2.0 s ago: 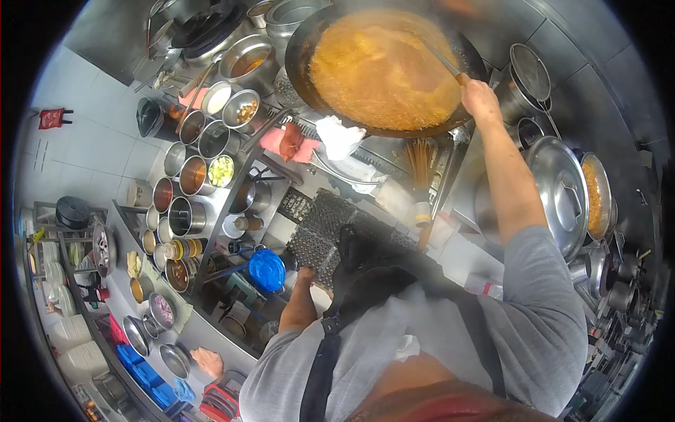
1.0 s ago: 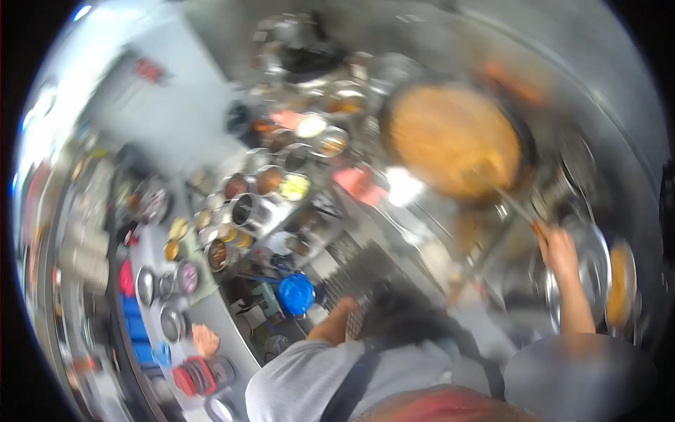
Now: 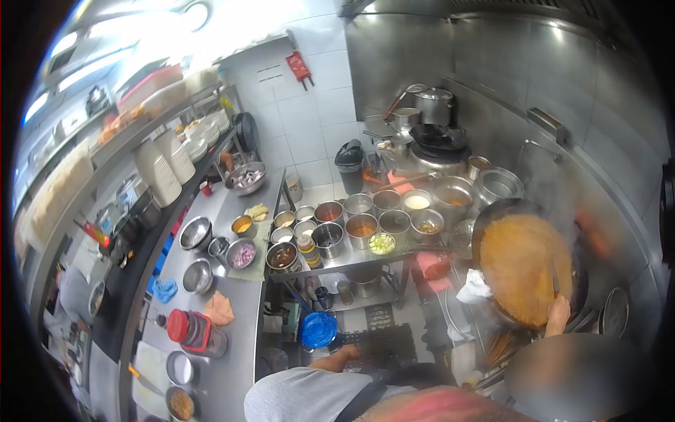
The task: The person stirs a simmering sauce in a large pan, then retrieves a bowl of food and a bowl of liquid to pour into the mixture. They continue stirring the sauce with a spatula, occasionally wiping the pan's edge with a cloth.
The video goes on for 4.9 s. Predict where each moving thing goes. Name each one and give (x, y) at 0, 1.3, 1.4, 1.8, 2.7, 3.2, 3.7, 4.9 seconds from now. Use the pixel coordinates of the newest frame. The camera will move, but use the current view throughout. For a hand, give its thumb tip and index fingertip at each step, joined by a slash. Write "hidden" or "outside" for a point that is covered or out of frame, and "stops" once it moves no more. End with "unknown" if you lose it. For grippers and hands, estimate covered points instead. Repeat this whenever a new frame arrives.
long metal spatula with wooden handle: (555, 279) (547, 335) (541, 326) (536, 288) (585, 312) (540, 327) (530, 281) (556, 323)
left hand: (357, 356)/(354, 354) (360, 376)/(357, 373) (359, 376)/(355, 375) (362, 357)/(363, 355) (374, 355)/(370, 355) (368, 365)/(367, 363) (360, 354)/(356, 355) (381, 333)/(380, 330)
right hand: (558, 297)/(557, 298) (557, 365)/(561, 352) (549, 360)/(553, 345) (541, 316)/(543, 302) (595, 339)/(598, 329) (548, 368)/(554, 353) (534, 311)/(538, 299) (566, 365)/(571, 350)

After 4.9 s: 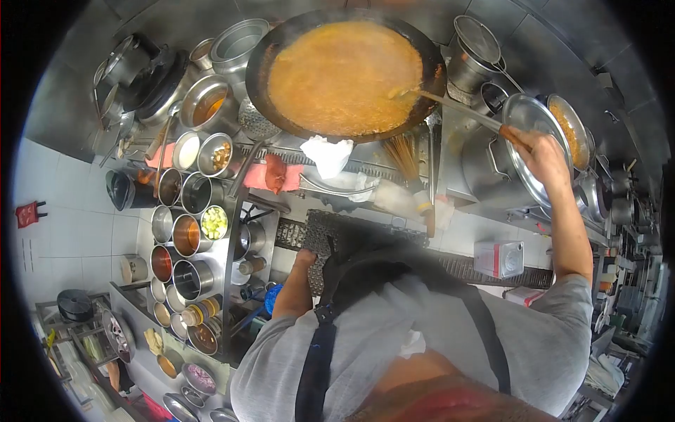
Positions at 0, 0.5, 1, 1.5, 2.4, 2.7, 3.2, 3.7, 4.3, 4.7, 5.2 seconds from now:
long metal spatula with wooden handle: (463, 110) (409, 101) (388, 70) (435, 61) (396, 111) (375, 83) (408, 57) (467, 102) (396, 106) (372, 75) (414, 57)
left hand: (313, 258)/(310, 257) (312, 265)/(311, 267) (313, 266)/(311, 265) (310, 279)/(305, 278) (312, 267)/(310, 269) (307, 282)/(304, 278) (308, 278)/(305, 280) (310, 268)/(307, 266) (309, 272)/(305, 270) (311, 269)/(309, 270) (307, 276)/(305, 280)
right hand: (520, 144)/(510, 125) (457, 136)/(446, 117) (417, 89)/(410, 75) (473, 82)/(472, 73) (434, 140)/(424, 124) (407, 104)/(402, 92) (438, 77)/(435, 68) (516, 134)/(512, 118) (441, 139)/(432, 121) (406, 100)/(400, 87) (443, 75)/(442, 71)

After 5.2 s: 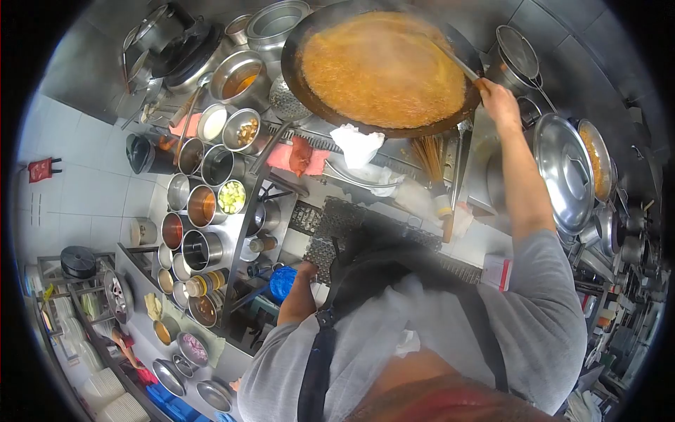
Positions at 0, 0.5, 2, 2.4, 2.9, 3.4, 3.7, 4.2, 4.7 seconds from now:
long metal spatula with wooden handle: (456, 60) (500, 117) (479, 69) (501, 120) (416, 119) (368, 77) (370, 48) (489, 94) (472, 136)
left hand: (316, 263)/(314, 265) (324, 246)/(323, 246) (320, 260)/(317, 263) (323, 251)/(320, 247) (318, 252)/(317, 254) (315, 264)/(316, 264) (318, 266)/(315, 267) (320, 266)/(317, 266) (333, 235)/(331, 232)
right hand: (483, 83)/(481, 79) (543, 159)/(541, 141) (515, 96)/(514, 87) (547, 162)/(545, 143) (471, 163)/(468, 139) (420, 114)/(418, 97) (403, 76)/(404, 66) (548, 153)/(549, 127) (517, 187)/(512, 164)

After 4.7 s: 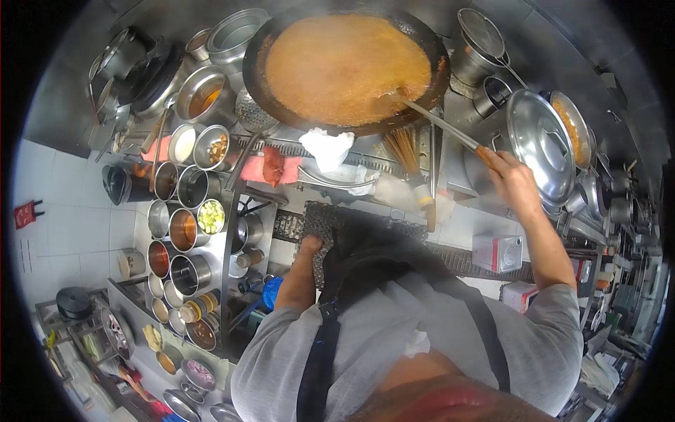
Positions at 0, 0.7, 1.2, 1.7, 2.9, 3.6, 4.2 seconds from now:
long metal spatula with wooden handle: (443, 123) (383, 58) (457, 67) (463, 126) (420, 50) (444, 122) (372, 77)
left hand: (318, 240)/(315, 237) (313, 268)/(309, 272) (305, 269)/(303, 271) (318, 249)/(314, 246) (311, 275)/(309, 277) (314, 248)/(312, 249) (309, 269)/(307, 266)
right hand: (495, 169)/(487, 146) (420, 82)/(411, 68) (496, 103)/(495, 86) (520, 169)/(509, 145) (461, 78)/(455, 66) (504, 163)/(494, 142) (409, 102)/(402, 87)

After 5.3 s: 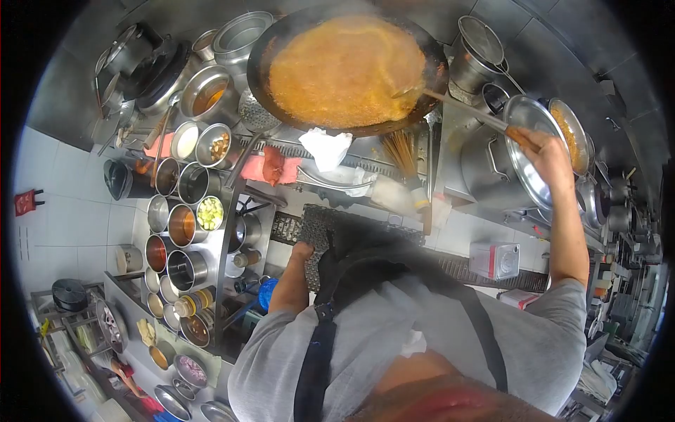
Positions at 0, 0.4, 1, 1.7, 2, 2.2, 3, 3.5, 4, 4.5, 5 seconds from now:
long metal spatula with wooden handle: (468, 110) (406, 106) (376, 56) (468, 87) (453, 118) (418, 123) (317, 57) (332, 77) (443, 103) (435, 129) (377, 81)
left hand: (311, 249)/(308, 248) (309, 267)/(304, 264) (309, 269)/(307, 269) (306, 258)/(303, 260) (309, 248)/(307, 247) (309, 256)/(305, 257) (303, 270)/(300, 270) (303, 278)/(300, 280) (304, 267)/(304, 266) (316, 249)/(312, 249) (303, 271)/(301, 273)
right hand: (526, 146)/(522, 125) (454, 144)/(446, 125) (409, 77)/(407, 76) (516, 121)/(514, 103) (516, 154)/(512, 133) (486, 157)/(483, 137) (356, 90)/(352, 74) (388, 106)/(378, 85) (518, 159)/(512, 133) (492, 176)/(482, 155) (415, 112)/(404, 95)

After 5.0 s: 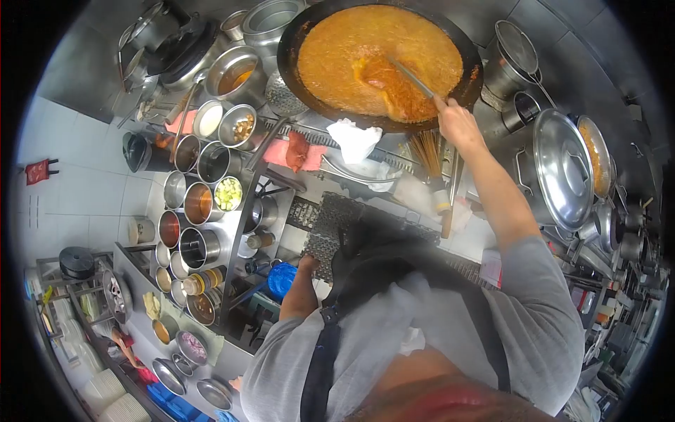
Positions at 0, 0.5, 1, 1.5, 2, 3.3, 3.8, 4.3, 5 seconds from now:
long metal spatula with wooden handle: (412, 78) (468, 61) (514, 110) (516, 131) (517, 123) (430, 54) (501, 96) (452, 118) (414, 49)
left hand: (316, 259)/(314, 261) (322, 260)/(320, 259) (324, 244)/(322, 243) (325, 252)/(320, 255) (329, 245)/(324, 243) (319, 269)/(316, 269) (321, 248)/(319, 249) (325, 247)/(322, 245) (319, 262)/(319, 260)
right hand: (448, 113)/(438, 95) (499, 90)/(494, 76) (556, 169)/(555, 149) (558, 192)/(557, 176) (568, 186)/(568, 163) (457, 82)/(453, 73) (536, 134)/(534, 115) (497, 164)/(490, 144) (443, 78)/(439, 71)

